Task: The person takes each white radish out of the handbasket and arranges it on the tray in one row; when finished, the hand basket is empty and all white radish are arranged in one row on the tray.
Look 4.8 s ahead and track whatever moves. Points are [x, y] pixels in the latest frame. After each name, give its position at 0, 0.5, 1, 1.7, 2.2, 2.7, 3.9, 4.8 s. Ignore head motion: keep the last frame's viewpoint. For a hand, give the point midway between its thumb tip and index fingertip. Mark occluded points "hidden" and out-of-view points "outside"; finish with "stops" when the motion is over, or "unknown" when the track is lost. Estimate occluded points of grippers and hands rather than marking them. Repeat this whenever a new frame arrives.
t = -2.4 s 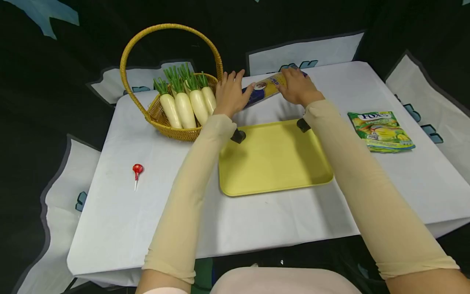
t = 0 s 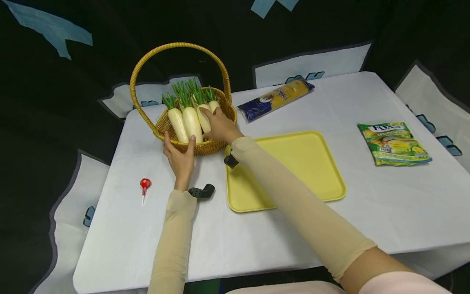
white radish with green leaves: [205, 118] [205, 118] [204, 117] [207, 118] [213, 119] [226, 148] [233, 180] [236, 183]
right hand: [197, 122] [195, 123] [196, 121] [200, 111] [210, 111] [224, 142] [232, 169] [228, 148]

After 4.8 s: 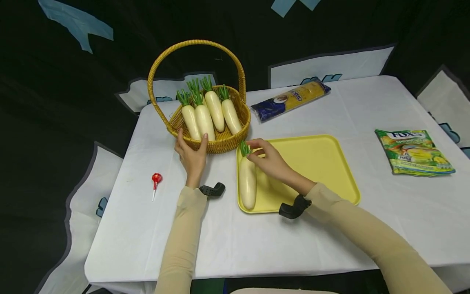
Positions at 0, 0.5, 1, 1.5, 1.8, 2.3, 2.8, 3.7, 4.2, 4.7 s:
white radish with green leaves: [204, 122] [204, 122] [204, 122] [203, 121] [203, 121] [207, 120] [214, 115] [254, 141] [265, 174] [264, 181]
right hand: [241, 148] [225, 112] [205, 112] [195, 120] [195, 123] [198, 118] [209, 107] [252, 131] [257, 165] [254, 172]

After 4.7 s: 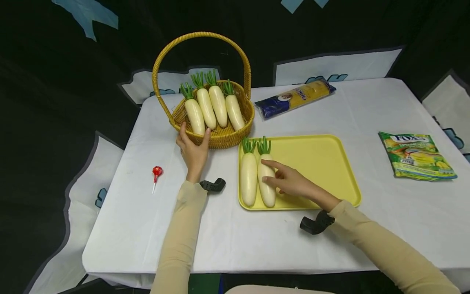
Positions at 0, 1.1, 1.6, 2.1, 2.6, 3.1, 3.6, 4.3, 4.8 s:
white radish with green leaves: [234, 111] [234, 111] [234, 111] [233, 110] [231, 108] [233, 106] [232, 106] [230, 105] [249, 122]
right hand: [256, 169] [251, 150] [229, 119] [220, 106] [224, 107] [223, 112] [221, 111] [224, 98] [244, 113]

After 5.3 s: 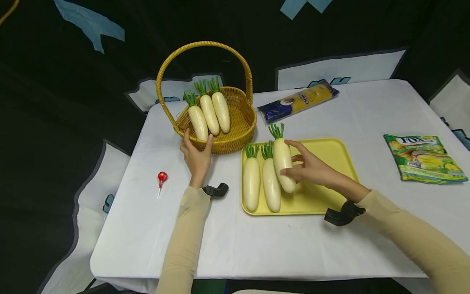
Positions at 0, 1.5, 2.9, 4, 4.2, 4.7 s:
white radish with green leaves: [283, 163] [290, 181] [293, 168] stops
right hand: [277, 154] [276, 171] [242, 125] [220, 108] [220, 112] [218, 115]

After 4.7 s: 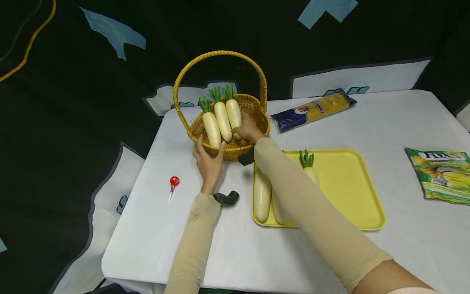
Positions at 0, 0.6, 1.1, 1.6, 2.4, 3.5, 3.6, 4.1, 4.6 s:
white radish with green leaves: [234, 117] [234, 116] [234, 117] [253, 122] [324, 169] [320, 194] [320, 194] [316, 187] [316, 187]
right hand: [232, 121] [227, 123] [227, 118] [252, 123] [321, 172] [313, 190] [313, 190] [302, 179] [264, 149]

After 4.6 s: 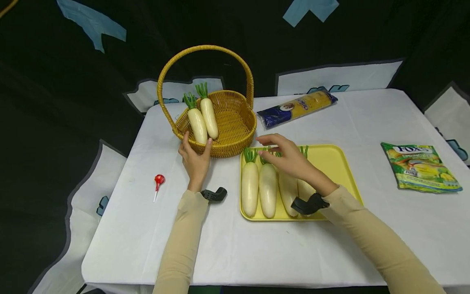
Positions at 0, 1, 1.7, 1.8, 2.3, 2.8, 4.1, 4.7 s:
white radish with green leaves: [209, 117] [209, 117] [208, 116] [207, 116] [207, 116] [208, 115] [208, 117] [226, 119]
right hand: [252, 145] [205, 105] [206, 123] [206, 123] [203, 125] [200, 126] [203, 119] [228, 121]

